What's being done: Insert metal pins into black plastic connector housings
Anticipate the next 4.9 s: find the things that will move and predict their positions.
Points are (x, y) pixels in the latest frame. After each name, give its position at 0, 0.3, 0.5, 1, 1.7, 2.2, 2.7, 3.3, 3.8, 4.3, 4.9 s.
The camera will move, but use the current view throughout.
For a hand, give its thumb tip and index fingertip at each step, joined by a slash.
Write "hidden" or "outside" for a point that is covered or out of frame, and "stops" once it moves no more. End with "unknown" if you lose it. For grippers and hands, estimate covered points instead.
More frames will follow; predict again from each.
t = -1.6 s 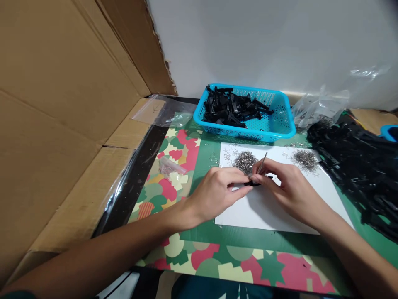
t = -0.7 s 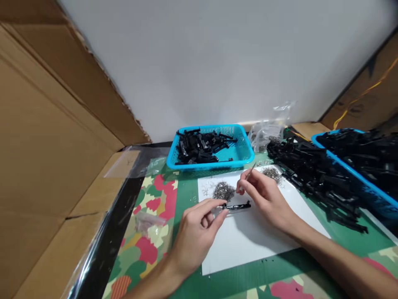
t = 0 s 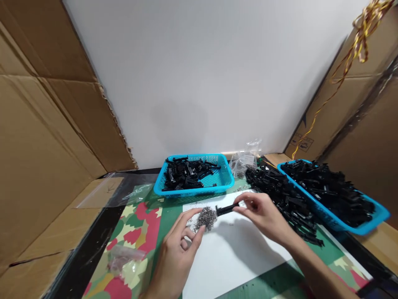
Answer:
black plastic connector housing: (226, 209) (309, 192) (306, 186) hidden hidden hidden hidden hidden hidden hidden hidden
black plastic connector housing: hidden hidden hidden hidden (219, 178) (205, 226) (195, 215) (220, 241) (226, 250) (223, 246) (224, 234)
left hand: (203, 224)/(201, 211) (201, 224)/(205, 219) (200, 225)/(207, 226) (196, 230)/(207, 237) (198, 243)/(210, 245) (208, 233)/(210, 243) (196, 222)/(201, 227) (213, 247)/(206, 250) (218, 252)/(214, 248) (224, 257)/(223, 240) (222, 242)/(223, 242)
right hand: (234, 204)/(236, 206) (296, 186)/(298, 189) (295, 185)/(301, 184) (235, 179)/(233, 187) (218, 181)/(219, 183) (217, 237)/(212, 243) (232, 204)/(233, 204) (236, 225)/(238, 231) (232, 224)/(240, 229) (229, 223)/(234, 225) (228, 223)/(234, 229)

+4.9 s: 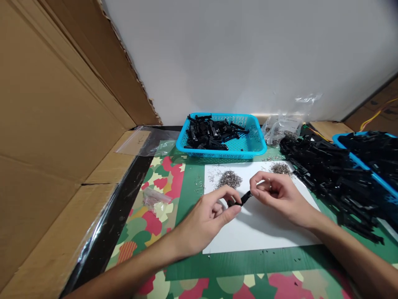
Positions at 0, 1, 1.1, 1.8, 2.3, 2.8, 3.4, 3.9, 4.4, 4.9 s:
thin metal pick tool: hidden hidden hidden hidden hidden hidden (271, 180) (263, 173) (260, 179) (262, 183)
left hand: (241, 207)/(241, 206) (242, 211)/(245, 213) (242, 211)/(246, 213) (239, 212)/(247, 216) (241, 213)/(249, 217) (240, 210)/(248, 217) (238, 203)/(241, 209) (237, 202)/(240, 208) (238, 205)/(243, 211) (235, 210)/(242, 217)
right hand: (250, 190)/(255, 196) (250, 190)/(250, 196) (249, 190)/(249, 194) (251, 193)/(252, 197) (254, 199)/(256, 203) (256, 198)/(256, 203) (266, 171)/(252, 186) (253, 179)/(253, 180) (250, 187)/(252, 193) (254, 191)/(250, 195)

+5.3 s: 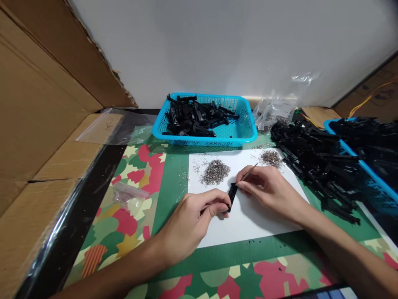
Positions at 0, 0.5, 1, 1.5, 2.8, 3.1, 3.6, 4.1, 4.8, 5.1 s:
black plastic connector housing: (231, 196) (230, 194) (228, 195) (230, 194) (220, 188) (220, 189) (222, 191) (216, 186) (218, 186) (221, 182)
thin metal pick tool: (248, 173) hidden hidden hidden hidden hidden hidden (245, 199) (241, 213) (254, 184)
left hand: (223, 202)/(229, 210) (227, 210)/(229, 212) (224, 208)/(226, 214) (227, 204)/(228, 210) (222, 196)/(226, 203) (224, 199)/(229, 204) (226, 202)/(228, 206) (221, 192)/(220, 200) (223, 195)/(223, 201) (224, 198)/(229, 197)
right hand: (241, 181)/(239, 185) (263, 155)/(256, 159) (250, 157)/(252, 163) (257, 159)/(259, 164) (225, 195)/(224, 193) (227, 195)/(226, 198) (229, 204)/(232, 206) (229, 198)/(230, 198) (226, 203)/(224, 208) (246, 186)/(249, 195)

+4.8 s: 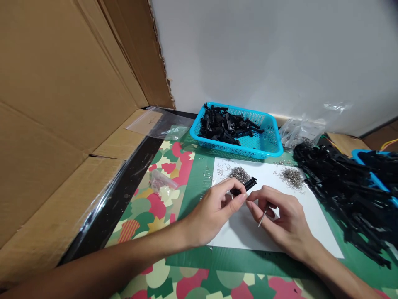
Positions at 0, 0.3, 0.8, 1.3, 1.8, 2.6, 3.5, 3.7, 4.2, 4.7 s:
black plastic connector housing: (244, 187) (246, 184) (240, 175) (233, 172) stops
thin metal pick tool: (263, 216) (277, 192) hidden hidden hidden hidden (261, 196) (260, 193) (263, 192) (265, 193)
left hand: (249, 196)/(246, 201) (249, 198)/(252, 199) (241, 186)/(243, 190) (236, 180)/(238, 185) (232, 177)/(235, 181) stops
right hand: (250, 204)/(247, 208) (270, 193)/(272, 201) (283, 179)/(286, 186) (253, 180)/(251, 182) (255, 177)/(256, 183) (253, 185)/(253, 192) (251, 192)/(248, 198) (254, 190)/(248, 195) (256, 186)/(251, 189) (258, 186)/(256, 192)

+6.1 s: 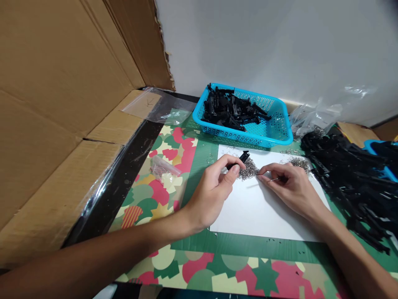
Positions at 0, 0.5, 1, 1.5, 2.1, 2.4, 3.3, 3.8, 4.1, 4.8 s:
black plastic connector housing: (239, 161) (239, 160) (239, 159) (241, 158) (242, 159) (255, 168) (258, 173) stops
thin metal pick tool: (272, 180) (273, 188) (271, 189) (272, 190) (278, 185) (289, 193) (284, 203) (291, 204) stops
left hand: (240, 165)/(244, 171) (240, 164)/(243, 170) (240, 163)/(242, 169) (242, 164)/(243, 168) (243, 166)/(245, 171) (258, 188)/(257, 187) (257, 186)/(254, 193) stops
right hand: (260, 176)/(259, 179) (262, 181)/(254, 180) (264, 179)/(254, 175) (264, 183)/(258, 184) (266, 180)/(264, 185) (265, 186)/(265, 194) (261, 188)/(259, 191) (263, 189)/(262, 189) (265, 191)/(260, 191) (262, 192)/(260, 190)

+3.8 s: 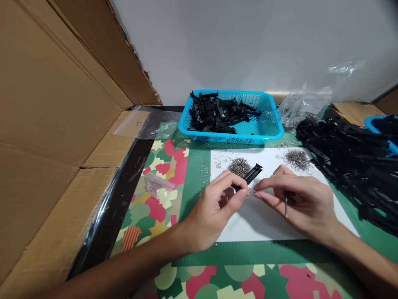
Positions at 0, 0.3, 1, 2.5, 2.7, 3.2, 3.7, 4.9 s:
black plastic connector housing: (249, 176) (249, 177) (249, 178) (250, 176) (252, 178) (259, 186) (255, 189) (250, 200)
thin metal pick tool: (287, 206) (286, 211) (286, 207) (273, 223) (274, 219) (283, 211) (276, 202) (267, 180)
left hand: (249, 191)/(247, 198) (249, 190)/(249, 198) (250, 193)/(250, 200) (247, 191)/(244, 174) (248, 192)/(245, 175) (247, 188)/(257, 195) (249, 197)/(244, 191) (250, 205)/(251, 201)
right hand: (257, 193)/(255, 194) (259, 195)/(253, 196) (257, 196)/(253, 196) (263, 191)/(254, 196) (260, 192)/(254, 196) (261, 191)/(255, 194) (260, 192)/(254, 185) (256, 189)/(257, 198)

